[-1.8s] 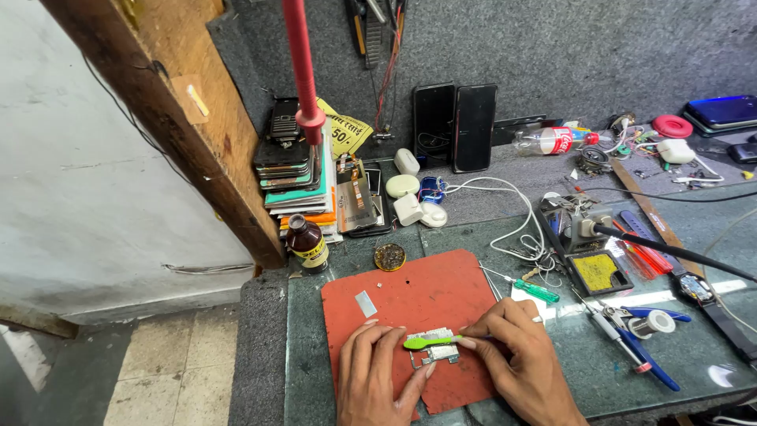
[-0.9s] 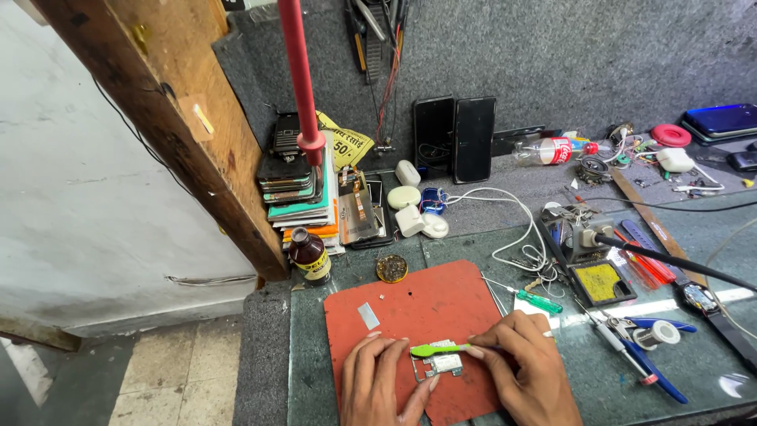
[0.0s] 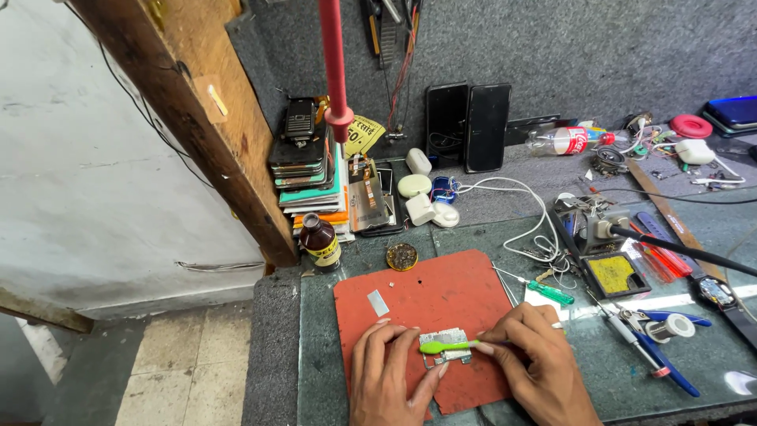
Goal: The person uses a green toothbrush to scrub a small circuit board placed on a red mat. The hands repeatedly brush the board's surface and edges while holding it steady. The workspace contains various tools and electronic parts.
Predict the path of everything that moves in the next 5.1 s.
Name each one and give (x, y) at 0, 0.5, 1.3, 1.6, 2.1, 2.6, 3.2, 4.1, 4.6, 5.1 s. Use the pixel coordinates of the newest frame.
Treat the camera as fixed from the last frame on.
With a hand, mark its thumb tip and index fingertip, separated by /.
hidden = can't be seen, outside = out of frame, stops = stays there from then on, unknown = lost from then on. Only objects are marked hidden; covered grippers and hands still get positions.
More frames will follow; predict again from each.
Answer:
green toothbrush: (462, 346) (464, 338) (462, 337) (459, 340) (456, 341) (470, 336) (469, 340) (542, 350) (607, 383) (677, 418)
small circuit board: (445, 348) (447, 346) (446, 350) (446, 350) (443, 350) (443, 352) (444, 351) (516, 363) (584, 388) (656, 415)
left hand: (438, 375)/(412, 335) (440, 371)/(412, 333) (440, 375)/(411, 334) (440, 373)/(411, 333) (439, 374)/(410, 333) (439, 375)/(410, 335) (440, 373)/(411, 336) (517, 387)/(485, 342) (689, 415)/(687, 413) (629, 410)/(626, 390)
right hand: (486, 351)/(486, 344) (491, 344)/(489, 335) (488, 343)/(484, 334) (486, 345)/(481, 337) (482, 346)/(480, 338) (495, 341)/(493, 330) (491, 347)/(489, 339) (573, 366)/(578, 354) unknown

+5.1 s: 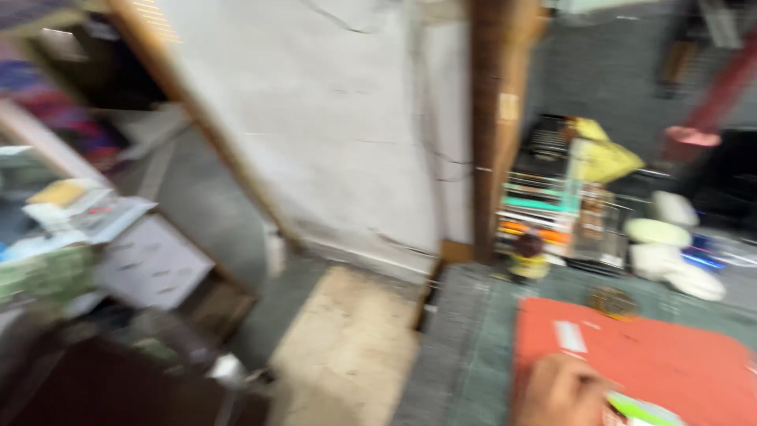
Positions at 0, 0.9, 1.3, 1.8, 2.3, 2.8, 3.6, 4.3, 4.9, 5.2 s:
green toothbrush: (656, 419) (502, 350) (495, 351) (494, 351) (509, 354) (510, 348) (499, 361) (499, 359) (503, 350) (501, 358)
small circuit board: (633, 413) (468, 365) (463, 364) stops
left hand: (607, 408)/(605, 389) (461, 387)/(438, 347) stops
right hand: (621, 417)/(621, 407) (523, 365)/(519, 355) (519, 362)/(517, 353) (519, 361)/(520, 352) (530, 365)/(531, 354) (531, 362)/(530, 350) (526, 366)/(524, 357) stops

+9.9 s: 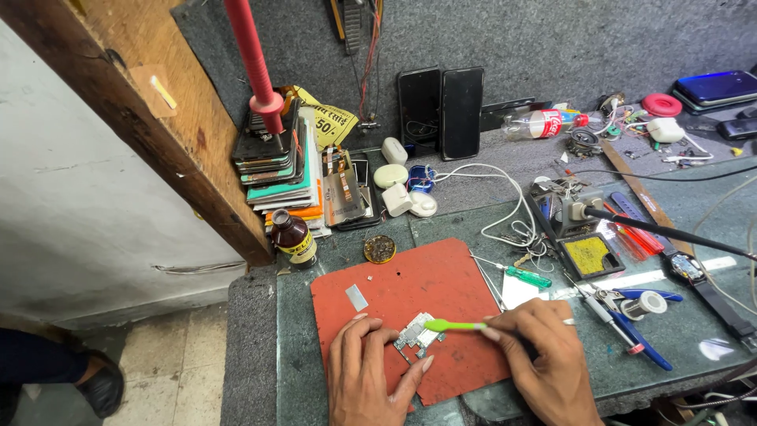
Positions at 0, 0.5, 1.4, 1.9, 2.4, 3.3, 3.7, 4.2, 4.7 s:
green toothbrush: (468, 325) (470, 322) (466, 332) (466, 333) (462, 338) (470, 324) (457, 339) stops

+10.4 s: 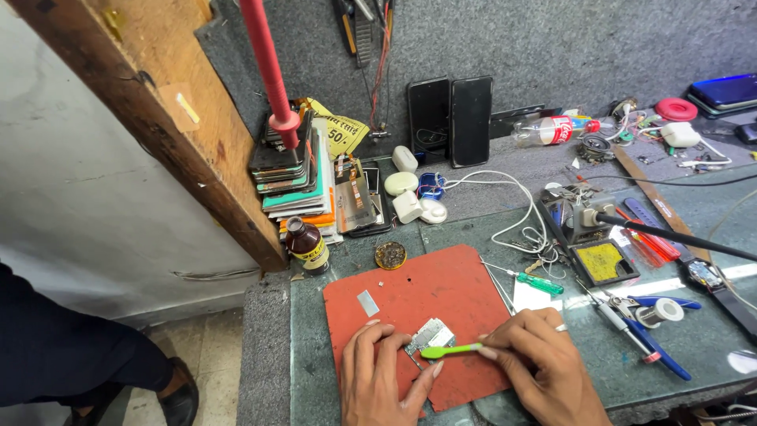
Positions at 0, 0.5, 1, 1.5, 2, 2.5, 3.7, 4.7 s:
green toothbrush: (465, 348) (461, 353) (471, 335) (460, 347) (468, 333) (460, 340) (461, 328) (462, 326)
right hand: (497, 350)/(489, 341) (488, 354)/(485, 345) (493, 347)/(490, 338) (489, 350)/(486, 340) (494, 342)/(491, 331) (487, 345)/(485, 335) stops

